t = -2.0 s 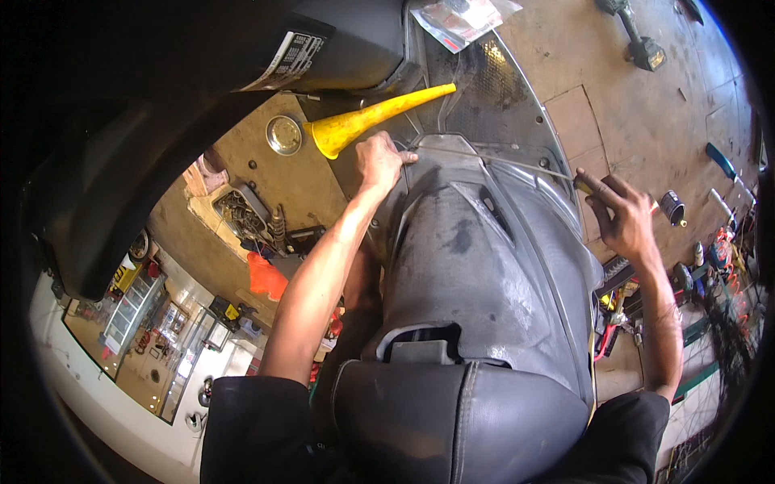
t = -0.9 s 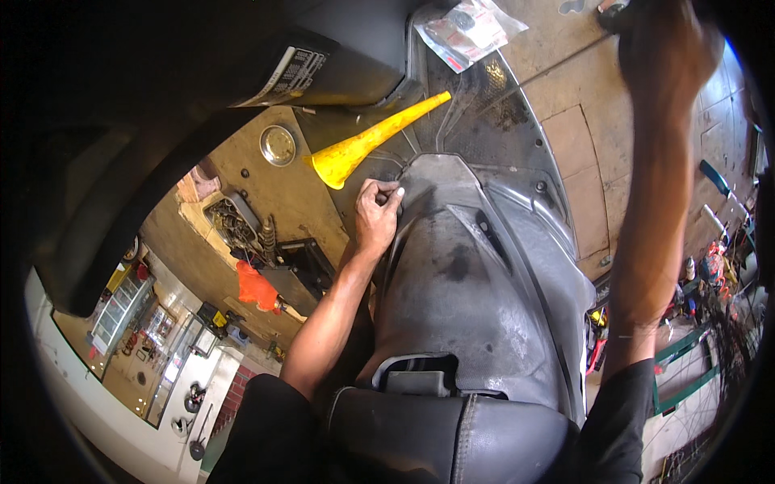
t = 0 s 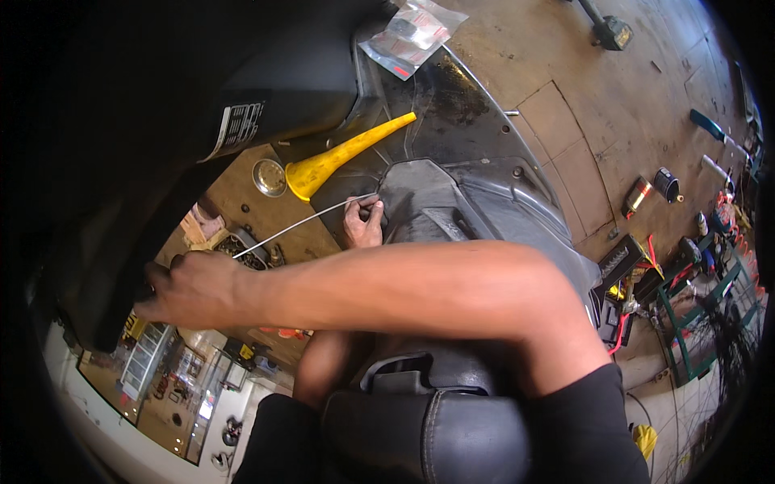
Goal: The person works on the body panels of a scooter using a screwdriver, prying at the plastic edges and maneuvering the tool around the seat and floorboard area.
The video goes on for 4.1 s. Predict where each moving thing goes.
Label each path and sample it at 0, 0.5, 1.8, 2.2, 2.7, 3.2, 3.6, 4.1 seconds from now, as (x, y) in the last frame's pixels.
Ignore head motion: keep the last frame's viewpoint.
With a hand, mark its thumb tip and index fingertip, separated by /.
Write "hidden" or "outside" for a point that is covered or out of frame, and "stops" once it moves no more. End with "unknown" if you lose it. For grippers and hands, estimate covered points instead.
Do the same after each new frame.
long screwdriver with yellow and black handle: (269, 240) (265, 229) (369, 243) (375, 196) (312, 210) (308, 262) (290, 243) (443, 235)
right hand: (172, 321)/(150, 312) (171, 284)/(157, 280) (368, 271)/(357, 257) (377, 215)/(372, 193) (206, 267)/(189, 261) (234, 373)/(234, 358) (205, 343)/(207, 324) (483, 289)/(499, 279)

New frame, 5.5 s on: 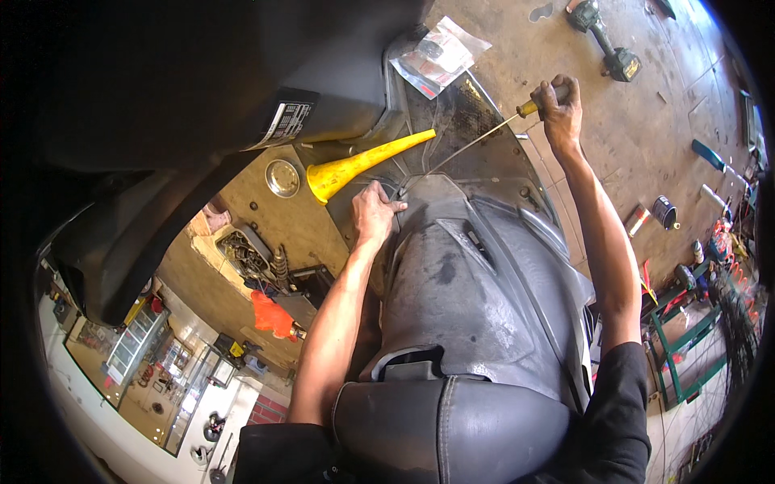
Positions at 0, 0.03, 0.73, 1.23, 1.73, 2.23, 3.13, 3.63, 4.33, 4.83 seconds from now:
long screwdriver with yellow and black handle: (490, 131) (491, 130) (479, 122) (439, 99) (415, 102) (416, 99) (456, 106) (440, 88) (436, 97) (478, 123)
right hand: (539, 81)/(547, 80) (539, 79)/(547, 79) (527, 68)/(535, 67) (465, 27)/(475, 18) outside outside (508, 37)/(513, 42) (463, 1)/(471, 4) (471, 1)/(481, 11) (542, 67)/(541, 71)

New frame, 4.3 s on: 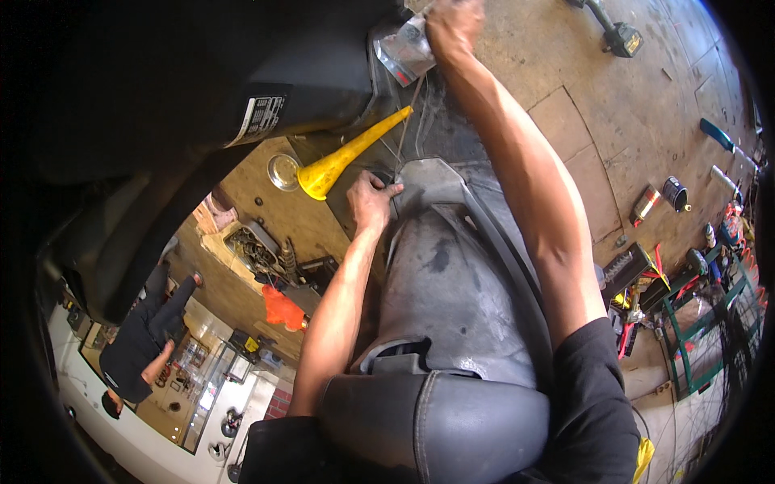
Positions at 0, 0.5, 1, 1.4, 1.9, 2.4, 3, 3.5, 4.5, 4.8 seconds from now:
long screwdriver with yellow and black handle: (421, 80) (470, 104) (438, 81) (443, 81) (454, 82) (435, 80) (409, 61) (414, 67) (535, 219) (541, 185)
left hand: (403, 187)/(378, 186) (397, 188)/(371, 188) (397, 186)/(372, 185) (395, 186)/(370, 186) (395, 185)/(345, 169) (392, 187)/(351, 171) (392, 184)/(351, 169) (394, 185)/(355, 165) (393, 183)/(356, 169) (395, 184)/(357, 172)
right hand: outside (531, 42)/(532, 46) (474, 0)/(482, 2) (479, 7)/(488, 8) outside/(499, 14) outside/(460, 1) outside outside (594, 287)/(624, 284) (626, 177)/(640, 191)

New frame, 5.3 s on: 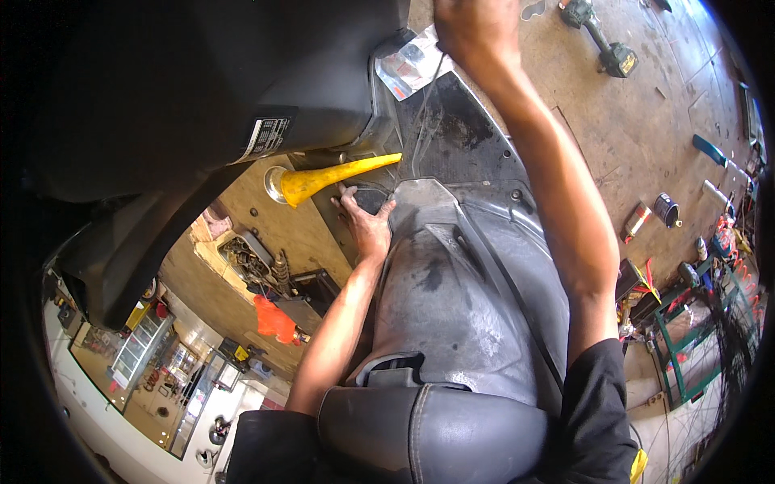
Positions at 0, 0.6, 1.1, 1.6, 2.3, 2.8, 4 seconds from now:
long screwdriver with yellow and black handle: (437, 73) (475, 89) (475, 151) (486, 206) (490, 184) (464, 143) (357, 271)
left hand: (393, 202)/(353, 187) (388, 203)/(342, 183) (393, 204)/(348, 184) (393, 203)/(346, 182) (395, 199)/(348, 181) (395, 199)/(349, 183) (328, 229)/(329, 219)
right hand: outside outside/(503, 1) (495, 107)/(515, 109) (532, 213)/(537, 204) (523, 194)/(540, 179) (495, 135)/(508, 117) (313, 337)/(323, 323)

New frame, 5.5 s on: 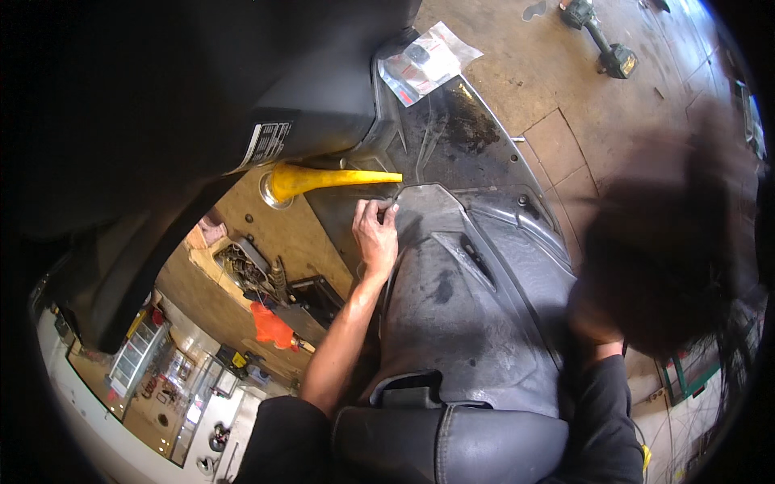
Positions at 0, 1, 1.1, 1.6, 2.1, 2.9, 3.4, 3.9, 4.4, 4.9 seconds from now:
long screwdriver with yellow and black handle: hidden (479, 82) (467, 81) (450, 79) (462, 82) (331, 243) (362, 235) (510, 220) (510, 148) (515, 152)
right hand: (659, 184)/(663, 164) outside outside outside outside (256, 297)/(243, 277) (288, 300)/(268, 275) (548, 236)/(564, 230) (559, 106)/(551, 115) (565, 113)/(564, 120)

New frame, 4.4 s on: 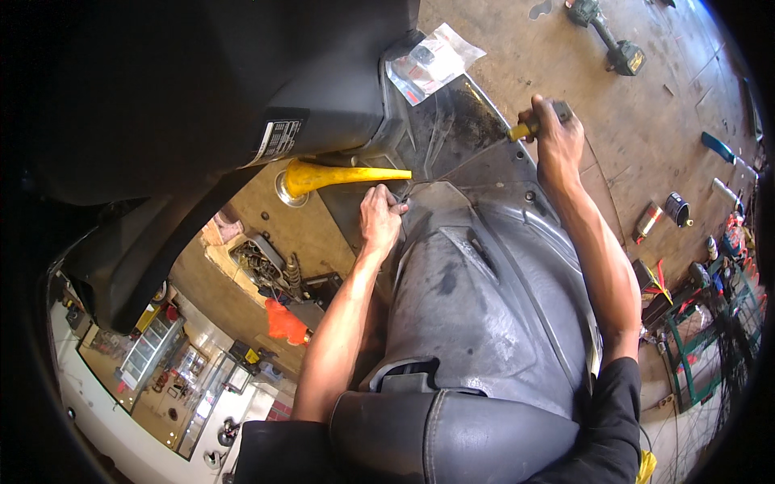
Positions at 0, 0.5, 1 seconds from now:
long screwdriver with yellow and black handle: (494, 145) (499, 149) (508, 212)
right hand: (539, 101)/(533, 110) (546, 107)/(547, 115) (542, 231)/(540, 215)

